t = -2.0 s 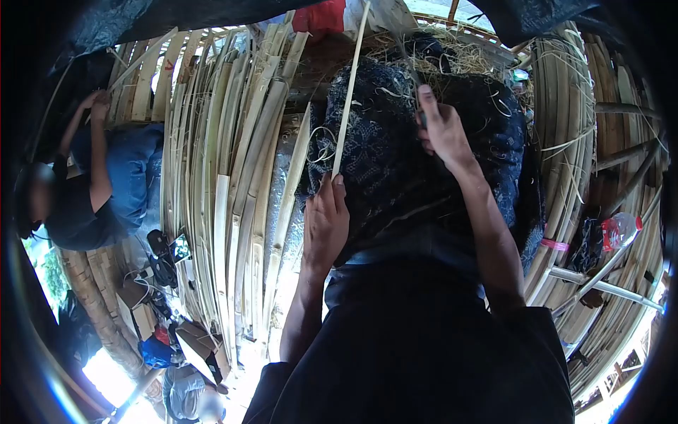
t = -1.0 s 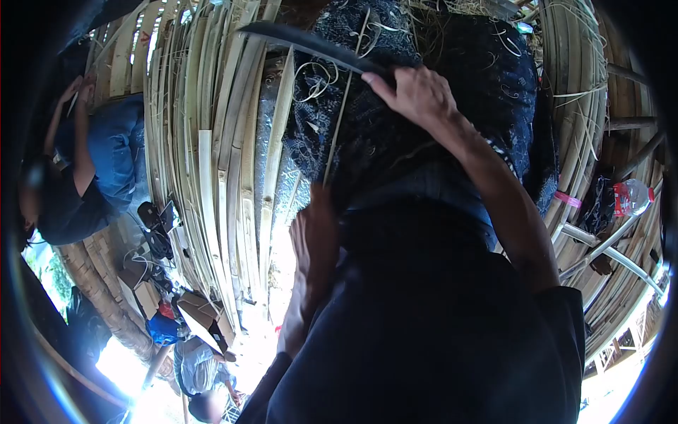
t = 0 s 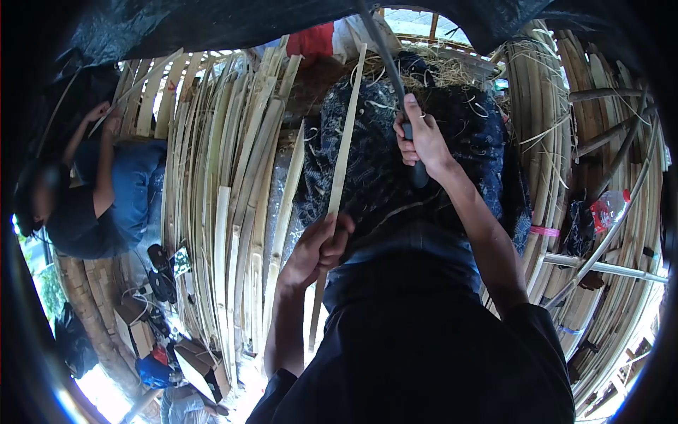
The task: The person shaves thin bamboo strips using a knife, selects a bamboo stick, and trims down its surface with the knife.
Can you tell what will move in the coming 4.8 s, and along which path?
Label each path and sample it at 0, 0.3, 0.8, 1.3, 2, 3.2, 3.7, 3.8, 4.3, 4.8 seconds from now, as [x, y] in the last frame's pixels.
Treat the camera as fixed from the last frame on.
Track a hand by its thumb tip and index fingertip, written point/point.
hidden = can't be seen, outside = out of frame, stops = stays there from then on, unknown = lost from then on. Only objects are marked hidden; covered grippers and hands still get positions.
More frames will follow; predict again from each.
long dark-handled knife: [398, 90] [356, 103] [324, 145] [323, 148] [340, 137] [464, 32] [453, 53] [443, 52] [325, 134] [335, 138]
thin pale bamboo strip: [337, 191] [346, 171] [351, 187] [348, 179] [342, 217] [271, 164] [345, 122] [350, 112] [360, 127] [349, 175]
left hand: [332, 217]/[341, 238] [345, 193]/[354, 210] [355, 202]/[343, 209] [346, 193]/[341, 208] [333, 253]/[330, 260] [264, 251]/[271, 268] [335, 190]/[335, 208] [339, 187]/[341, 204] [345, 197]/[347, 202] [335, 218]/[331, 220]
right hand: [408, 96]/[406, 136] [382, 131]/[395, 158] [378, 166]/[362, 153] [362, 167]/[386, 159] [365, 163]/[394, 165] [463, 36]/[426, 29] [435, 88]/[412, 89] [424, 99]/[405, 102] [369, 163]/[392, 157] [356, 161]/[384, 159]

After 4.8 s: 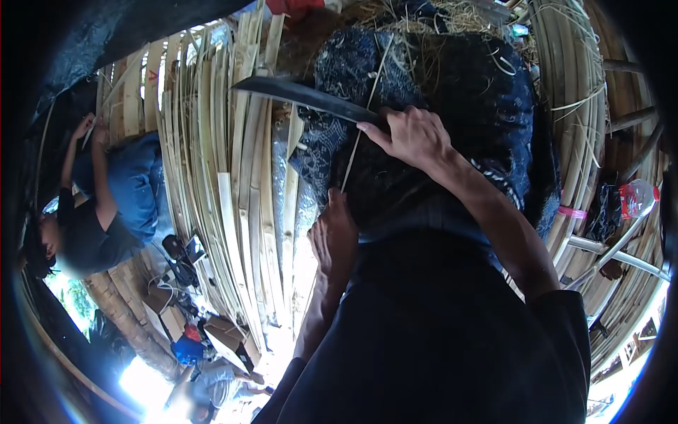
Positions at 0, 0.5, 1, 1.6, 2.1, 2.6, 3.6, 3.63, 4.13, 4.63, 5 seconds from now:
long dark-handled knife: [334, 106] [340, 89] [392, 38] outside [350, 95] outside outside outside outside [377, 8] [373, 10]
thin pale bamboo strip: [355, 146] [342, 189] [331, 172] [347, 119] [336, 129] [301, 110] [385, 107] [388, 99] [378, 107] [370, 116] [372, 108]
left hand: [343, 198]/[339, 199] [318, 274]/[319, 276] [322, 273]/[329, 268] [334, 231]/[338, 240] [321, 229]/[320, 232] [313, 224]/[325, 247] [365, 206]/[381, 211] [360, 210]/[375, 215] [333, 252]/[344, 257] [358, 203]/[373, 210] [368, 144]/[384, 167]
right hand: [361, 132]/[394, 124] [379, 118]/[397, 105] [418, 75]/[415, 113] [423, 77]/[417, 89] [394, 115]/[420, 93] [497, 3]/[474, 40] [412, 21]/[411, 34] [420, 11]/[420, 27] [412, 18]/[412, 30] [367, 52]/[385, 64] [364, 58]/[383, 69]

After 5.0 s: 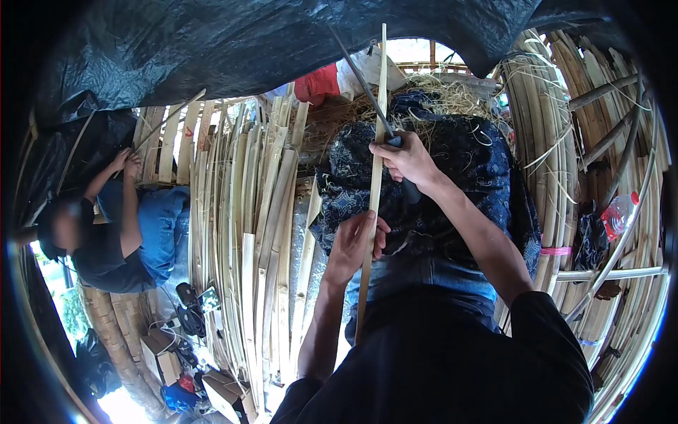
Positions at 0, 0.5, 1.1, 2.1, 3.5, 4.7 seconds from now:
long dark-handled knife: [377, 108] [365, 119] [349, 203] [346, 228] [344, 204] [344, 221]
thin pale bamboo strip: [376, 185] [369, 183] [365, 213] [358, 242] [355, 241] [350, 244]
left hand: [373, 213]/[386, 232] [358, 251]/[368, 261] [358, 247]/[367, 262] [347, 300]/[355, 309] [333, 347]/[335, 350] [334, 335]/[341, 353]
right hand: [371, 147]/[385, 154] [396, 157]/[378, 148] [381, 218]/[402, 202] [381, 241]/[401, 220] [381, 229]/[409, 219] [385, 233]/[406, 217]

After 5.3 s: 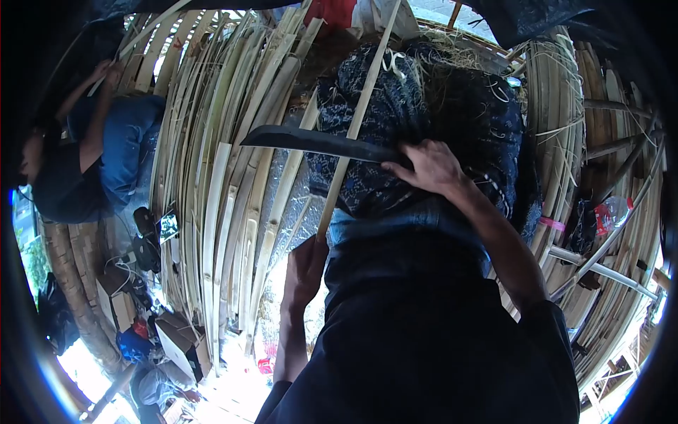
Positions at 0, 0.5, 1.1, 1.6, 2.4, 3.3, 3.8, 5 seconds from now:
long dark-handled knife: [341, 147] [349, 118] [343, 136] [342, 143] [340, 142] [353, 116] [312, 145] [465, 3]
thin pale bamboo strip: [355, 127] [361, 140] [362, 125] [352, 147] [358, 125] [347, 167] [348, 72] outside
left hand: [321, 237]/[323, 253] [332, 230]/[336, 245] [342, 181]/[345, 192] [331, 224]/[338, 249] [335, 190]/[336, 198] [316, 276]/[315, 289] [308, 223]/[313, 240] [339, 177]/[348, 193]
right hand: [385, 167]/[408, 156] [387, 145]/[414, 147] [382, 164]/[409, 155] [384, 168]/[407, 151] [386, 164]/[410, 156] [391, 146]/[410, 139] [372, 173]/[397, 137] [497, 65]/[506, 64]

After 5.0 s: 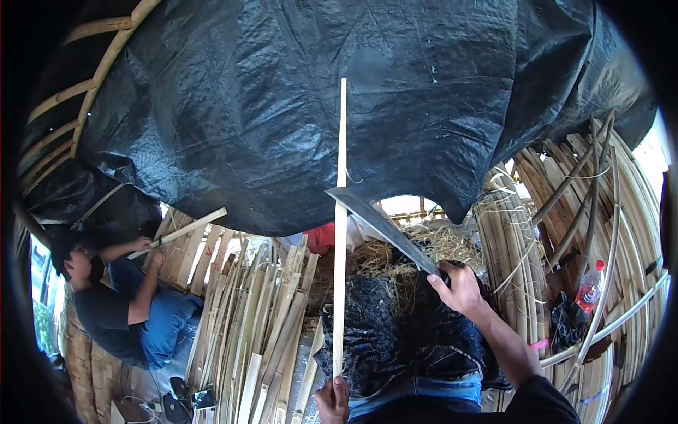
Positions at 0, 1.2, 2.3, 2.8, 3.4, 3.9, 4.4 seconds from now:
long dark-handled knife: [397, 238] [429, 255] [443, 319] [420, 277] [419, 256] [363, 322] [364, 314]
thin pale bamboo strip: [340, 233] [349, 282] [401, 349] [408, 324] [399, 295] [400, 280] [399, 277]
left hand: [336, 381]/[346, 389] [353, 348]/[348, 350] [362, 409]/[366, 407] [397, 366]/[402, 376] [390, 368]/[396, 361] [386, 357]/[388, 369] [388, 358]/[392, 371]
right hand: [426, 279]/[438, 268] [434, 271]/[417, 273] [443, 275]/[422, 279] [424, 295]/[403, 302] [426, 327]/[430, 303] [402, 342]/[430, 319] [405, 333]/[434, 313]

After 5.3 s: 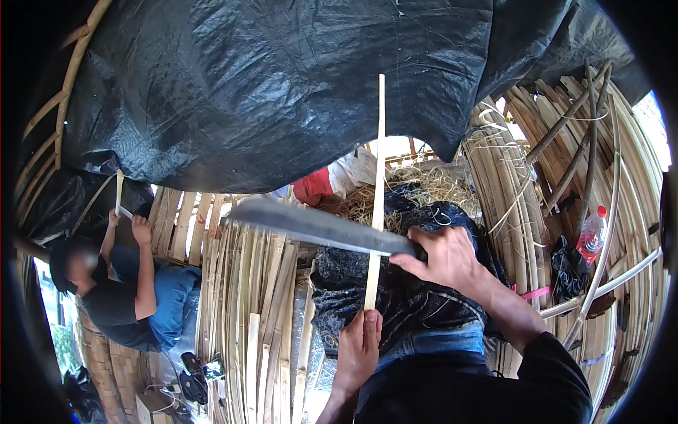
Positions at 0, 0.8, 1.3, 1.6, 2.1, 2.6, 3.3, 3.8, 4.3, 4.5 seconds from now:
long dark-handled knife: [344, 233] [342, 244] [347, 277] [338, 282] [353, 209] [338, 294] [341, 279] [352, 249] [491, 152] [490, 168]
thin pale bamboo strip: [378, 217] [379, 216] [382, 212] [381, 212] [380, 222] [379, 213] [382, 223] [370, 238] [376, 257] [376, 240]
left hand: [371, 314]/[377, 329] [369, 310]/[370, 318] [372, 312]/[374, 324] [373, 313]/[377, 328] [373, 322]/[379, 342] [374, 310]/[381, 329] [373, 314]/[377, 331] [368, 311]/[376, 328] [350, 358]/[360, 377] [360, 333]/[371, 350]
right hand: [390, 263]/[418, 243] [387, 269]/[415, 248] [386, 291]/[416, 266] [387, 296]/[410, 268] [402, 253]/[427, 240] [387, 306]/[411, 276] [383, 297]/[408, 270] [393, 281]/[410, 263] [494, 152]/[487, 174] [491, 187]/[476, 209]

